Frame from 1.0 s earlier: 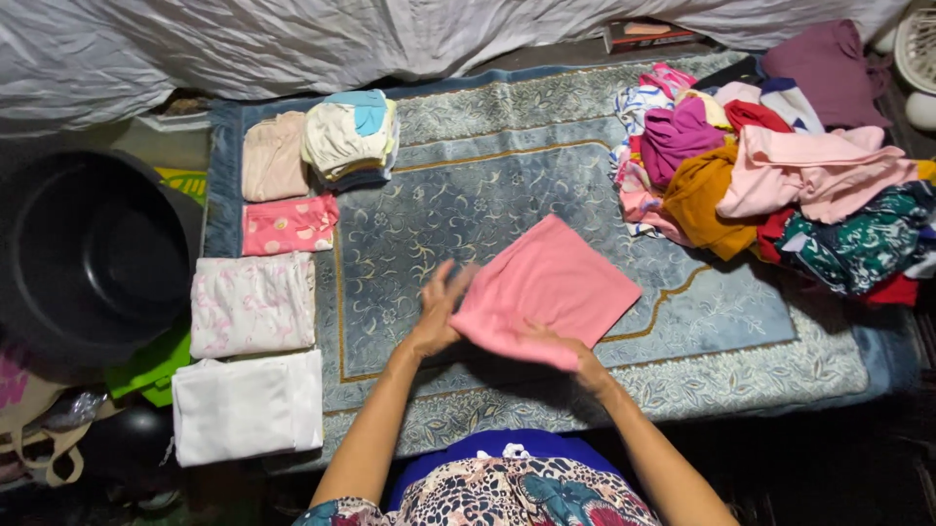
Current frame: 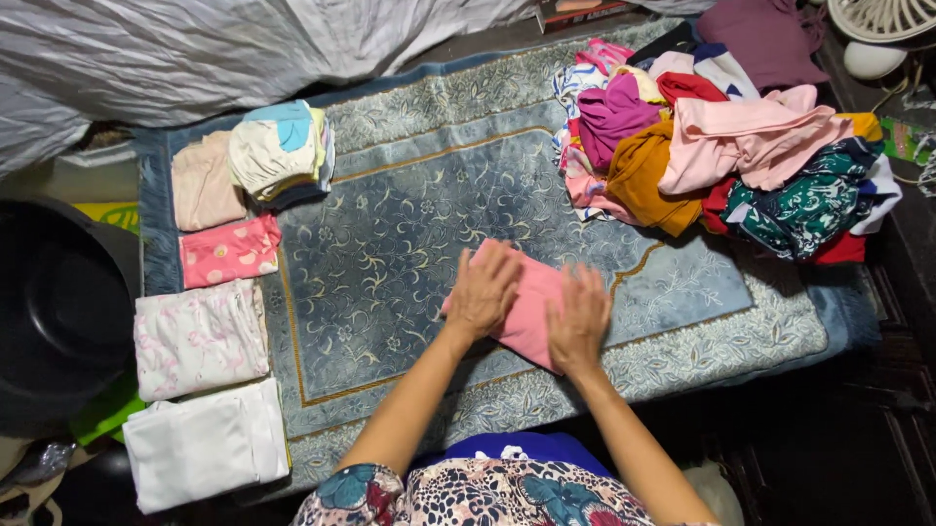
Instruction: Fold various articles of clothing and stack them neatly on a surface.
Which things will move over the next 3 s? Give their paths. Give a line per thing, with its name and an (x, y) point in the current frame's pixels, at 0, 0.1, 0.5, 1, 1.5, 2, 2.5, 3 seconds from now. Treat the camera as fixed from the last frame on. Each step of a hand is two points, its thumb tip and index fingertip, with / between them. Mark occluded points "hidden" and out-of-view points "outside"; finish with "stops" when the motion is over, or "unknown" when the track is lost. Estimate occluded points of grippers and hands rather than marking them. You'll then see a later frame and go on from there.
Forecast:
plain pink garment: (524, 304) (522, 302) (534, 311) (412, 334) (403, 332) (415, 323) (346, 224) (334, 229)
left hand: (514, 285)/(518, 254) (519, 295)/(521, 263) (491, 292)/(478, 269) (365, 334)/(351, 324) (387, 337)/(362, 307) (367, 327)/(366, 319) (290, 239)/(275, 220) (343, 258)/(312, 227)
right hand: (547, 301)/(566, 265) (528, 309)/(548, 273) (557, 311)/(596, 285) (447, 303)/(452, 274) (421, 330)/(421, 296) (448, 306)/(462, 293) (386, 202)/(394, 186) (377, 249)/(384, 210)

